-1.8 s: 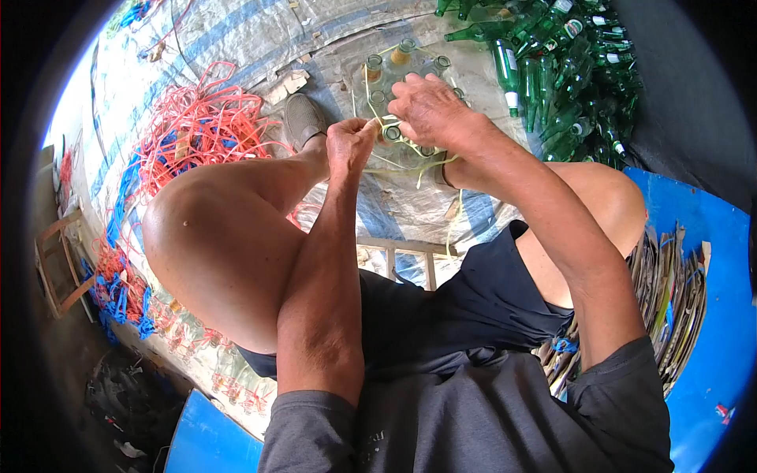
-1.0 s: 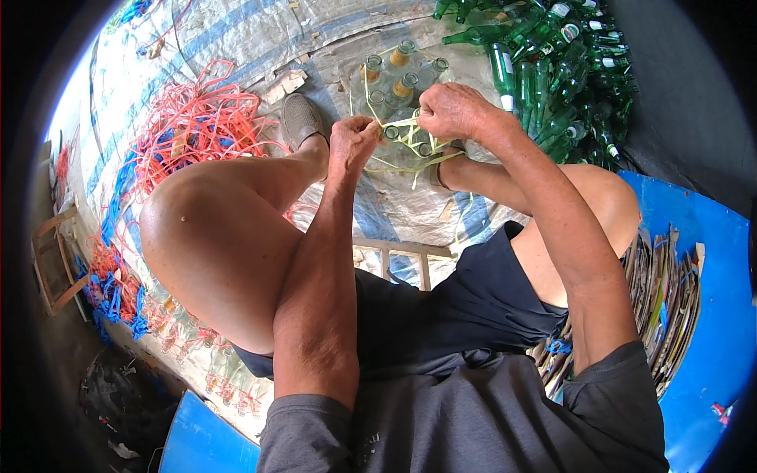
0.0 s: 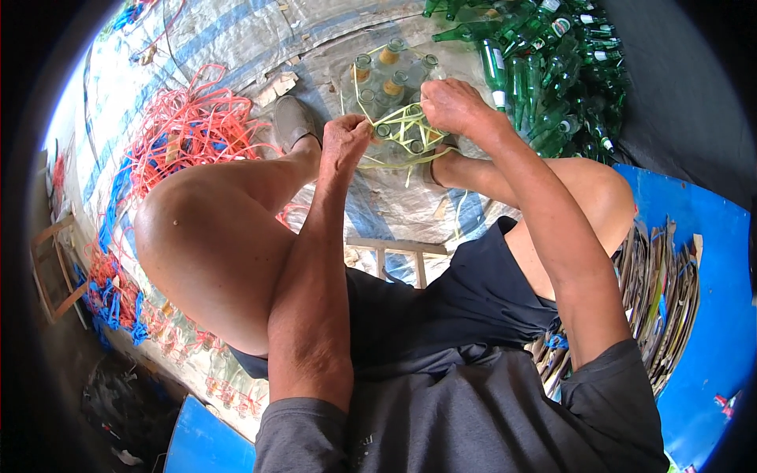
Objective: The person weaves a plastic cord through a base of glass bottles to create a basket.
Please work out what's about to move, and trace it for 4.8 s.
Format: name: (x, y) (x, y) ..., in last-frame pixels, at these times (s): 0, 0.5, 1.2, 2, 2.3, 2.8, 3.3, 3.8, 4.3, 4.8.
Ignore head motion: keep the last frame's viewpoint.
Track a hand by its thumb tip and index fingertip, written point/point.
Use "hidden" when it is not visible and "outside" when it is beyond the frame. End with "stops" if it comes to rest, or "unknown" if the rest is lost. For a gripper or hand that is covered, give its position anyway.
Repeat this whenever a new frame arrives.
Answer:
yellow-green plastic cord: (394, 122) (392, 123) (390, 126) (395, 129) (398, 136) (397, 140) (393, 143) (391, 134) (391, 135) (383, 137)
left hand: (368, 126)/(374, 125) (367, 123)/(365, 119) (352, 118)/(353, 96) (364, 131)/(357, 116) (384, 146)/(370, 139) (385, 151)/(369, 149) (380, 144)/(370, 142) (374, 121)/(368, 123) (366, 129)/(363, 130) (357, 143)/(353, 140)
right hand: (430, 100)/(432, 101) (431, 112)/(430, 112) (400, 154)/(412, 148) (425, 148)/(423, 138) (443, 131)/(431, 122) (425, 132)/(414, 102) (411, 138)/(401, 104) (410, 135)/(398, 114) (401, 142)/(403, 108) (401, 137)/(399, 108)

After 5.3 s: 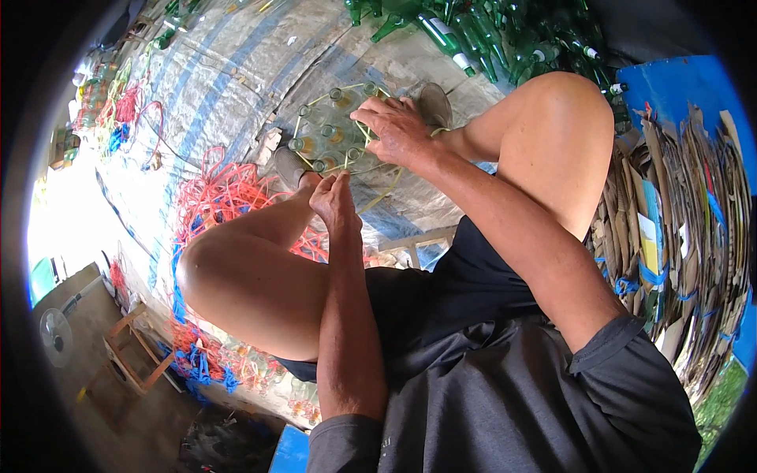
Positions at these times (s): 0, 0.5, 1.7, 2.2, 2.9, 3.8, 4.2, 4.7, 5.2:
left hand: (344, 172)/(342, 173) (350, 169)/(348, 171) (346, 171)/(348, 174) (342, 171)/(345, 171) (345, 156)/(353, 167) (352, 156)/(358, 155) stops
right hand: (373, 144)/(355, 118) (376, 143)/(357, 115) (349, 168)/(350, 168) (347, 169)/(350, 165) (356, 142)/(350, 140) (347, 112)/(347, 109) (342, 107)/(340, 108) (336, 108)/(332, 111) (335, 107)/(330, 112)

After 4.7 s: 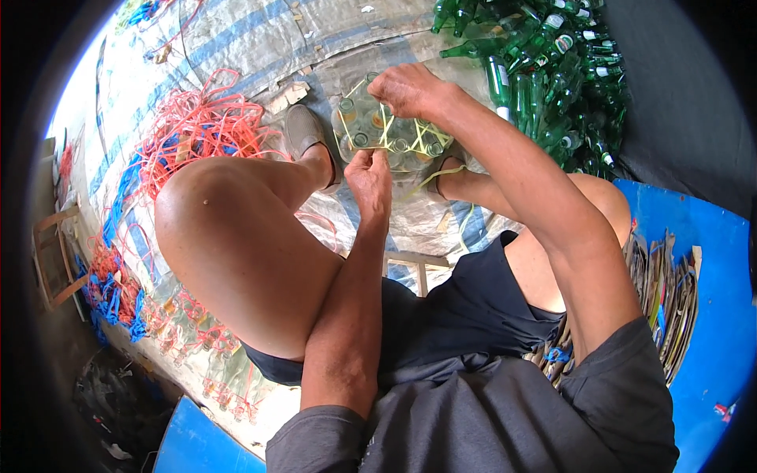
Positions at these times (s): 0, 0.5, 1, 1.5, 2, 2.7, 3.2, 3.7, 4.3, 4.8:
yellow-green plastic cord: (386, 138) (384, 140) (381, 141) (373, 144) (362, 146) (360, 147) (359, 144) (362, 144) (359, 149) (349, 141)
left hand: (380, 151)/(386, 155) (380, 149)/(385, 153) (373, 155)/(378, 158) (366, 154)/(367, 153) (348, 159)/(351, 157) (346, 131)/(340, 132) (332, 145)/(329, 145) (331, 152)/(328, 152) (337, 149)/(334, 148) (340, 144)/(339, 146)
right hand: (393, 99)/(389, 100) (392, 98)/(385, 99) (394, 106)/(383, 107) (388, 148)/(388, 109) (381, 148)/(381, 115) (387, 146)/(380, 118) (379, 152)/(379, 113) (384, 149)/(383, 113) (372, 132)/(363, 119) (364, 141)/(346, 142)

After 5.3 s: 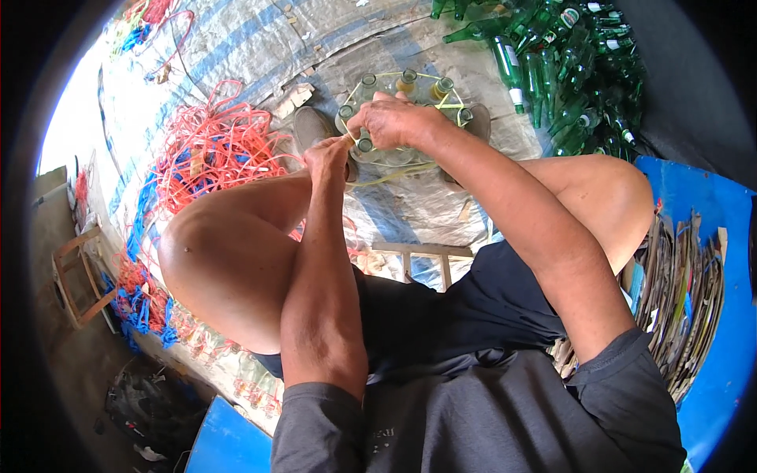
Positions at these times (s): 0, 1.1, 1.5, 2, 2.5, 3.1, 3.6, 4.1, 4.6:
yellow-green plastic cord: (360, 138) (383, 132) (386, 127) (387, 126) (381, 132) (383, 136) (401, 146) stops
left hand: (354, 134)/(349, 141) (352, 126)/(356, 145) (352, 129)/(358, 143) (352, 137)/(360, 138) (350, 143)/(351, 141) (351, 151)/(354, 149) (392, 175)/(390, 172) (378, 172)/(376, 169) (369, 166)/(367, 162)
right hand: (380, 137)/(357, 139) (401, 114)/(404, 112) (408, 105)/(412, 101) (405, 92)/(405, 92) (403, 126)/(405, 121) (410, 148)/(412, 142) (441, 140)/(434, 137) stops

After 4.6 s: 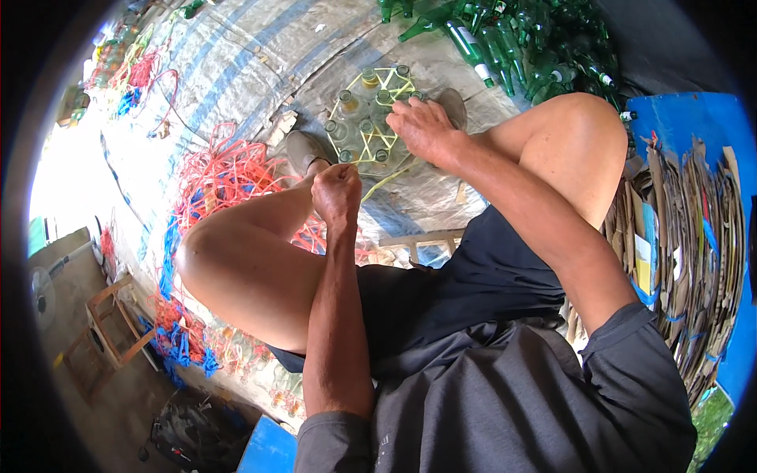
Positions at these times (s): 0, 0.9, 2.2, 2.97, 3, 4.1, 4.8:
yellow-green plastic cord: (373, 142) (384, 151) (380, 155) (387, 146) (388, 145) (378, 156) (373, 154)
left hand: (349, 169)/(348, 166) (374, 169)/(372, 167) (362, 150)/(360, 151) (356, 161)/(353, 160) (356, 162)/(354, 162) (361, 162)/(361, 163) (363, 157)/(359, 164)
right hand: (407, 133)/(400, 129) (404, 157)/(403, 153) (398, 154)/(385, 137) (441, 89)/(436, 83) (441, 88)/(437, 81) (376, 146)/(365, 152) (385, 150)/(364, 159)

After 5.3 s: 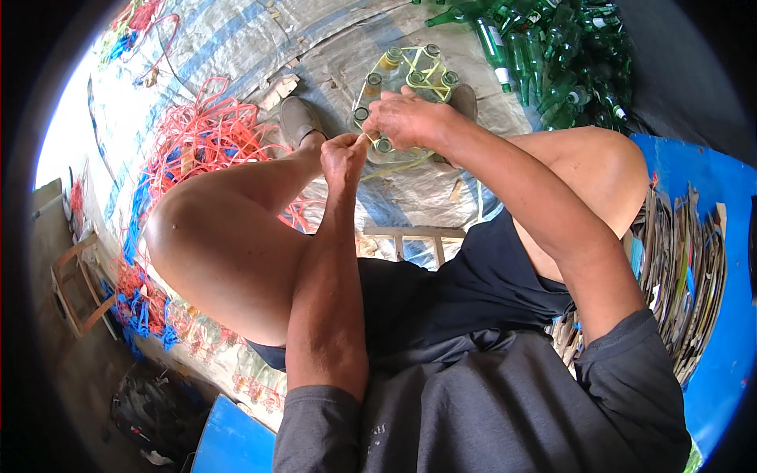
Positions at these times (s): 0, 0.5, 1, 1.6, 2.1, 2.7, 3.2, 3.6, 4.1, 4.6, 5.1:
yellow-green plastic cord: (377, 137) (377, 136) (387, 134) (396, 128) (397, 125) (393, 123) (394, 128) (391, 130) (411, 120) (401, 133) (400, 130)
left hand: (372, 134)/(362, 143) (373, 135)/(369, 146) (375, 133)/(374, 141) (373, 140)/(375, 143) (372, 139)/(375, 139) (359, 137)/(357, 131) (352, 135)/(352, 110) (349, 139)/(352, 118) (388, 152)/(381, 135) (391, 149)/(380, 138) (386, 134)/(378, 132)
right hand: (396, 136)/(375, 139) (392, 137)/(389, 130) (405, 129)/(404, 116) (418, 108)/(423, 103) (416, 97)/(416, 95) (423, 105)/(414, 106) (415, 152)/(419, 141) (420, 150)/(419, 143) (448, 114)/(431, 105) (412, 136)/(399, 104) (409, 136)/(394, 106)

